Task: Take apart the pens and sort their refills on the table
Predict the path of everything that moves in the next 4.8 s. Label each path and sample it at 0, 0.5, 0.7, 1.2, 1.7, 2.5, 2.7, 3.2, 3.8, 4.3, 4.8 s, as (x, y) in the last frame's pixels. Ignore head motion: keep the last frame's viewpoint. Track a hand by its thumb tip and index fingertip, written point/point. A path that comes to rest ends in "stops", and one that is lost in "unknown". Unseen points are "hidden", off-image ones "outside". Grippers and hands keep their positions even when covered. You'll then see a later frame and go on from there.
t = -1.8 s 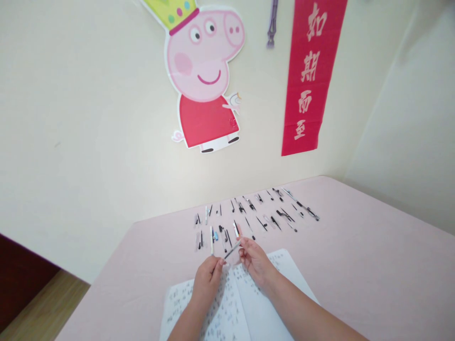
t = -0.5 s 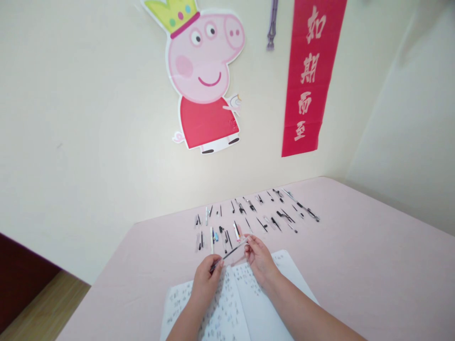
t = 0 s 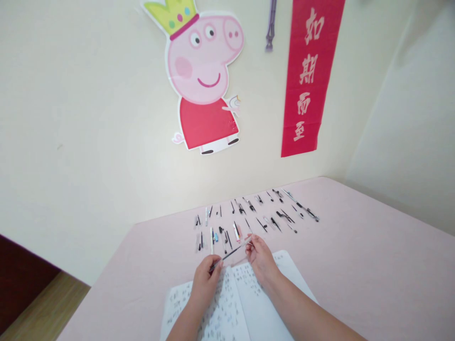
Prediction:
clear pen barrel: (222, 260) (222, 259) (219, 258) (221, 259) (220, 261) (224, 271) (225, 269) (222, 270) (223, 262) (222, 255) (221, 255)
black pen refill: (230, 253) (231, 253) (227, 249) (225, 243) (225, 243) (239, 246) (245, 241) (245, 254) (238, 248) stops
left hand: (221, 262)/(222, 262) (221, 263)/(222, 264) (220, 258)/(220, 262) (222, 258)/(222, 260) (221, 258)/(225, 261) (228, 261)/(232, 270) (228, 261)/(231, 268) (225, 260)/(228, 267) (222, 255)/(230, 261) (218, 256)/(220, 251) (215, 254)/(216, 250)
right hand: (252, 235)/(251, 236) (253, 235)/(253, 238) (252, 235)/(251, 239) (235, 251)/(233, 253) (241, 242)/(239, 245) (239, 244)/(236, 246) (246, 236)/(243, 238) (241, 241)/(240, 248) (234, 248)/(234, 251) (234, 248)/(233, 258) (232, 251)/(233, 259)

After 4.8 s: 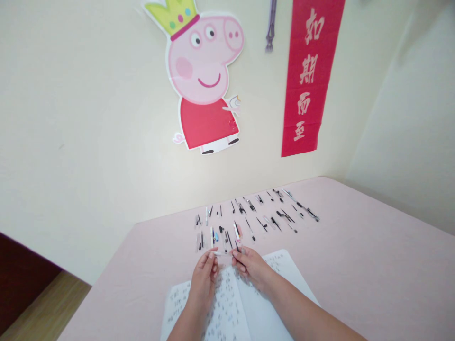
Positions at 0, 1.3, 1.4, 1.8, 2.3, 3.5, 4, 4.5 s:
clear pen barrel: (221, 254) (219, 263) (221, 264) (226, 272) (216, 269) (186, 239) (176, 239) hidden
black pen refill: (237, 247) (236, 251) (235, 253) (234, 257) (238, 252) (241, 249) stops
left hand: (215, 253)/(216, 249) (220, 258)/(221, 261) (220, 259)/(222, 261) (223, 259)/(225, 257) (214, 257)/(213, 253) (187, 238)/(187, 231) (181, 238)/(180, 231) unknown
right hand: (233, 250)/(233, 258) (231, 253)/(232, 256) (230, 256)/(232, 260) (228, 261)/(227, 264) (235, 252)/(230, 251) stops

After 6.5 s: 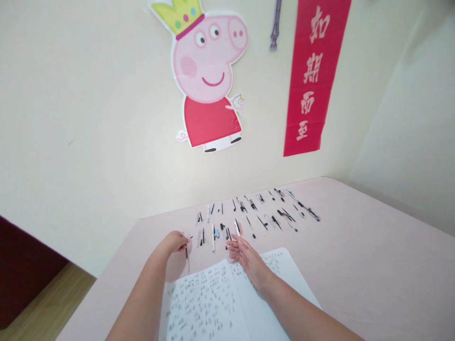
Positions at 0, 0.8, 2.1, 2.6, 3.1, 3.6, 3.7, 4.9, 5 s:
black pen refill: (187, 253) hidden hidden hidden (184, 238) stops
right hand: (239, 241)/(232, 237) (241, 239)/(234, 236) (242, 238)/(235, 235) (241, 238)/(235, 235) (237, 243)/(231, 247) (232, 248)/(226, 257) (232, 248)/(226, 258) (232, 245)/(228, 254) (240, 239)/(236, 246)

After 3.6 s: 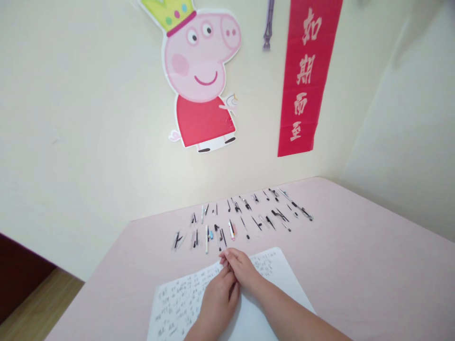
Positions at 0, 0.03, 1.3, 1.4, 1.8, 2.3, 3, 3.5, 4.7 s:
open notebook with handwriting: (232, 301) (232, 301) (232, 301) (232, 301) (232, 301) (232, 301) (232, 301) (232, 301) (252, 293)
clear pen barrel with black grip: (301, 210) (301, 210) (301, 210) (301, 210) (301, 210) (298, 208) (315, 220) (316, 244) (280, 243)
left hand: (235, 283)/(243, 280) (235, 283)/(244, 281) (236, 300)/(239, 311) (237, 299)/(239, 308) (235, 294)/(237, 304) (235, 293)/(236, 303) (234, 292)/(235, 301) (235, 291)/(236, 301) (301, 299)/(293, 289)
right hand: (225, 249)/(219, 258) (225, 250)/(219, 259) (225, 247)/(222, 256) (233, 240)/(230, 248) (295, 216)/(292, 215) (300, 208)/(301, 205) (317, 222)/(315, 222) (321, 247)/(317, 246) (283, 246)/(279, 244)

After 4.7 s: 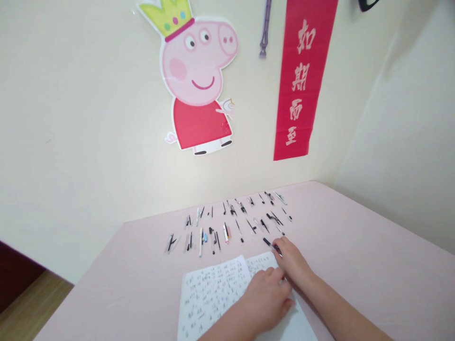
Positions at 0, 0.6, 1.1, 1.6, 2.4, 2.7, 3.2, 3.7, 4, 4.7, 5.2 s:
open notebook with handwriting: (243, 298) (241, 301) (241, 301) (233, 301) (212, 300) (207, 296) (204, 292) stops
clear pen barrel with black grip: (273, 247) (272, 246) (275, 251) (274, 247) (267, 248) (260, 250) (250, 257) (234, 251) (236, 255) (231, 255) (232, 255)
black pen refill: hidden hidden hidden hidden hidden hidden (280, 249) (280, 249) (271, 246) (267, 244) (267, 244)
left hand: (292, 304)/(285, 294) (288, 302)/(286, 296) (286, 299)/(284, 295) (289, 297)/(286, 297) (268, 290)/(264, 297) (259, 271)/(258, 275) (245, 245)/(248, 250) (227, 237)/(229, 241) (228, 237)/(231, 242) stops
right hand: (276, 250)/(272, 248) (273, 247)/(271, 243) (279, 242)/(275, 243) (279, 250)/(279, 252) (272, 248)/(272, 253) (264, 253)/(265, 259) (258, 258)/(257, 263) (280, 250)/(280, 247) (272, 247)/(270, 247) (268, 245)/(264, 243) (269, 245)/(269, 247)

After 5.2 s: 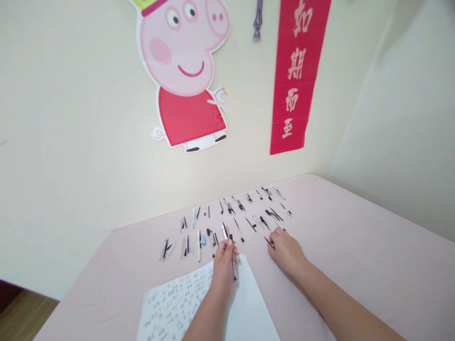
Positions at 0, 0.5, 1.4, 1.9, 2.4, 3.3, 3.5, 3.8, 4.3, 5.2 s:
clear pen barrel with black grip: (233, 259) (236, 260) (244, 255) (245, 255) (247, 259) (242, 250) (233, 245) (232, 244) (233, 246) (240, 250)
black pen refill: (269, 242) (267, 234) (272, 227) (273, 227) (273, 227) (249, 239) (239, 234) (240, 238) (241, 240) (250, 246)
left hand: (233, 241)/(234, 246) (239, 243)/(237, 249) (249, 251)/(245, 258) (249, 253)/(246, 259) (254, 258)/(249, 262) (246, 248)/(246, 253) (238, 244)/(238, 245) (234, 246)/(237, 242) (235, 248)/(239, 245) (241, 253)/(245, 250)
right hand: (271, 243)/(271, 245) (270, 238)/(270, 243) (274, 223)/(275, 227) (274, 223)/(275, 229) (270, 227)/(271, 232) (264, 236)/(262, 240) (272, 233)/(268, 236) (278, 241)/(274, 244) (278, 245)/(275, 251) (262, 245)/(259, 246)

